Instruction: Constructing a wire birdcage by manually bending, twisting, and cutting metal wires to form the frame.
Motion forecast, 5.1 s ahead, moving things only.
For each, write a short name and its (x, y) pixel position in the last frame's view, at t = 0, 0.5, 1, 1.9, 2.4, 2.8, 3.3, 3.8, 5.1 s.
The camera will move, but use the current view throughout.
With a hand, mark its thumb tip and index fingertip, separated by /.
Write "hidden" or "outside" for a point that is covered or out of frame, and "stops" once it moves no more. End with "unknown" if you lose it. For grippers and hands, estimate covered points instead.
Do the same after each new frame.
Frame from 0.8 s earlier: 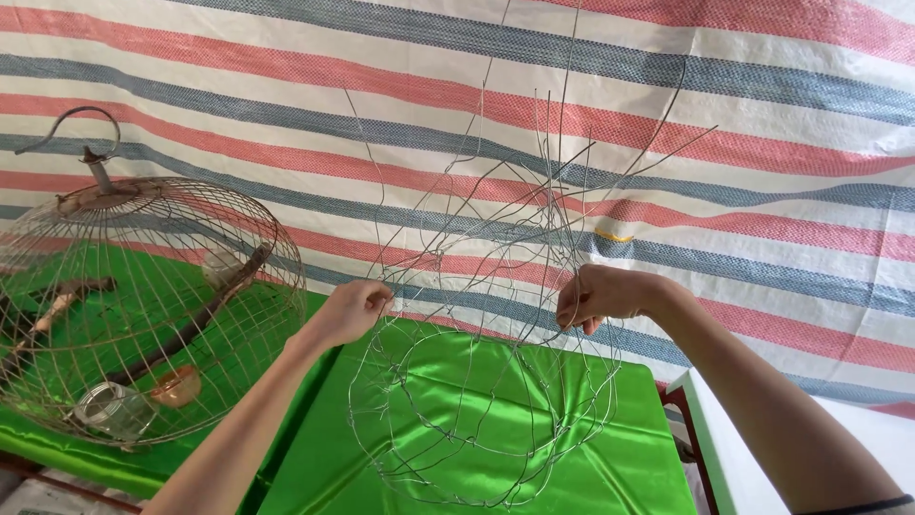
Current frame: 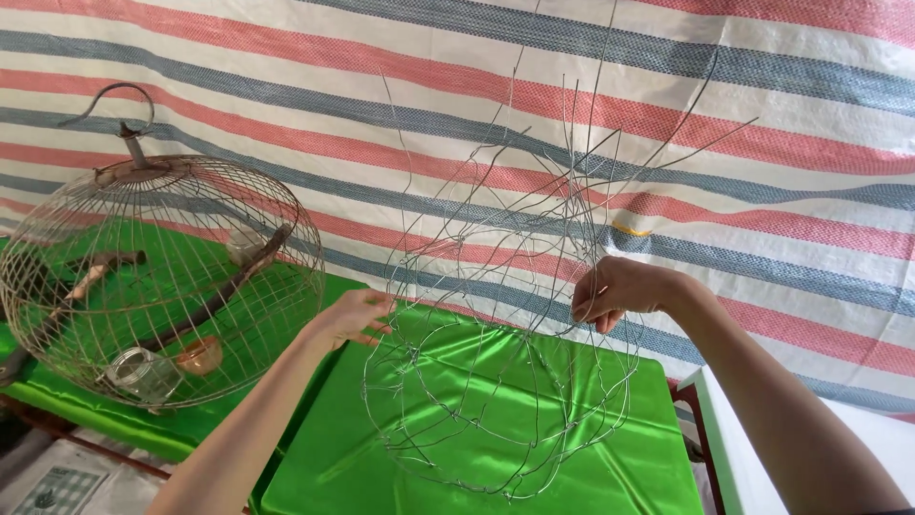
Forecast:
left hand: (393, 303)/(389, 299) (423, 273)/(437, 263) (591, 291)/(588, 253) (570, 336)/(557, 332) (575, 340)/(573, 335) (570, 330)/(569, 332) (571, 327)/(574, 335) (583, 317)/(576, 336) (584, 327)/(577, 344)
right hand: (577, 319)/(567, 311) (577, 318)/(569, 312) (581, 313)/(571, 310) (566, 310)/(558, 293) (578, 320)/(562, 279) (617, 311)/(612, 303) (586, 418)/(585, 411) (597, 437)/(590, 382) (599, 425)/(600, 413)

